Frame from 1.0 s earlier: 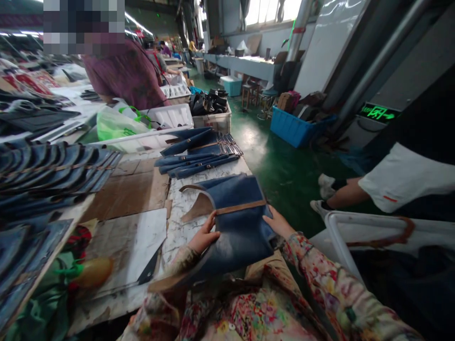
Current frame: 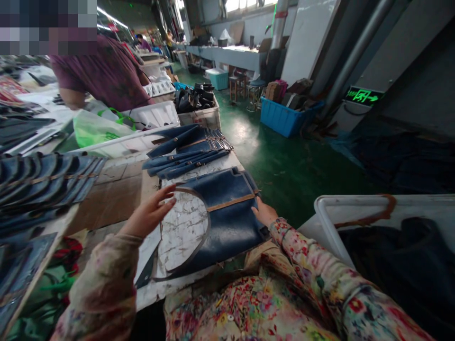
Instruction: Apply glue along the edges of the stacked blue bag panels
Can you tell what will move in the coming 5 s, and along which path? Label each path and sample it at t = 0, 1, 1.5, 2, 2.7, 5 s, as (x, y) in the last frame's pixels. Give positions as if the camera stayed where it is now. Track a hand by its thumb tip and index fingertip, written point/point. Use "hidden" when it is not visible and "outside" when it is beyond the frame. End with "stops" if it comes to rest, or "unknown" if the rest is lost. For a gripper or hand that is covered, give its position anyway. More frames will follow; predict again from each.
blue bag panel with tan stripe: hidden hidden hidden (275, 200) (222, 217) (224, 211)
left hand: (180, 201)/(179, 187) (238, 254)/(238, 233) (256, 251)/(257, 233) (204, 221)/(217, 209) unknown

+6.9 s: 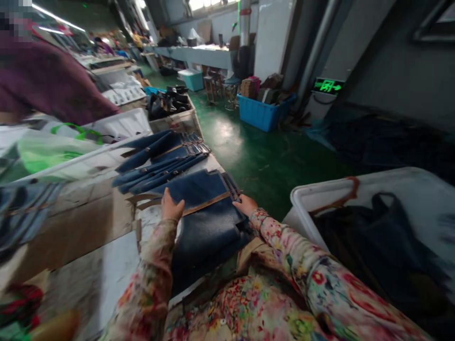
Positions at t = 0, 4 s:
left hand: (193, 203)/(187, 190) (233, 298)/(233, 271)
right hand: (234, 203)/(237, 204) (226, 202)/(226, 203)

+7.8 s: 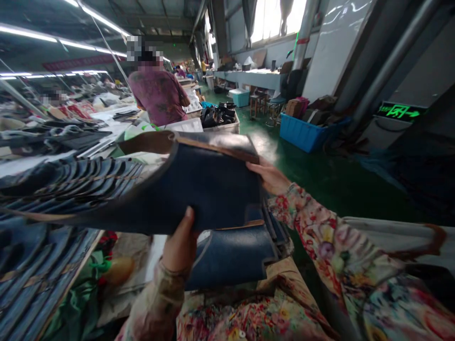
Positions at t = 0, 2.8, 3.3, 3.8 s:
blue bag panel with tan stripe: (210, 175) (225, 206) hidden hidden
blue bag panel with tan stripe: hidden hidden (211, 203) (224, 231)

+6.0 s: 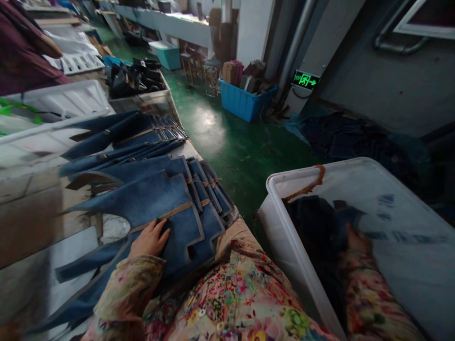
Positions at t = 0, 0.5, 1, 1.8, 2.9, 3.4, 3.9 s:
blue bag panel with tan stripe: hidden hidden (160, 252) (184, 225) (142, 216) (150, 207) (143, 210)
left hand: (167, 229)/(164, 220) (175, 234)/(175, 215) (135, 277)/(145, 254) (147, 270)/(143, 263) (122, 262)/(120, 267) unknown

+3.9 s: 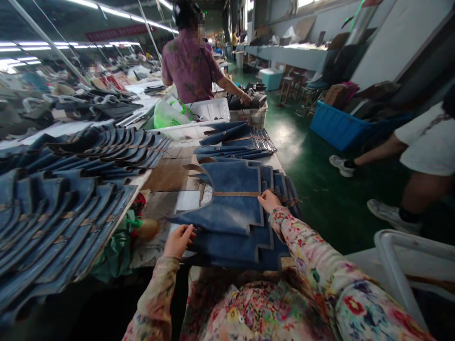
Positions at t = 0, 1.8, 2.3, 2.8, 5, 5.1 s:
blue bag panel with tan stripe: hidden hidden hidden (245, 117) (224, 210) (224, 210)
left hand: (197, 225)/(195, 231) (237, 222)/(237, 216) (236, 227)/(238, 219) (197, 218)/(207, 211) (217, 227)/(214, 219) (216, 227)/(213, 220)

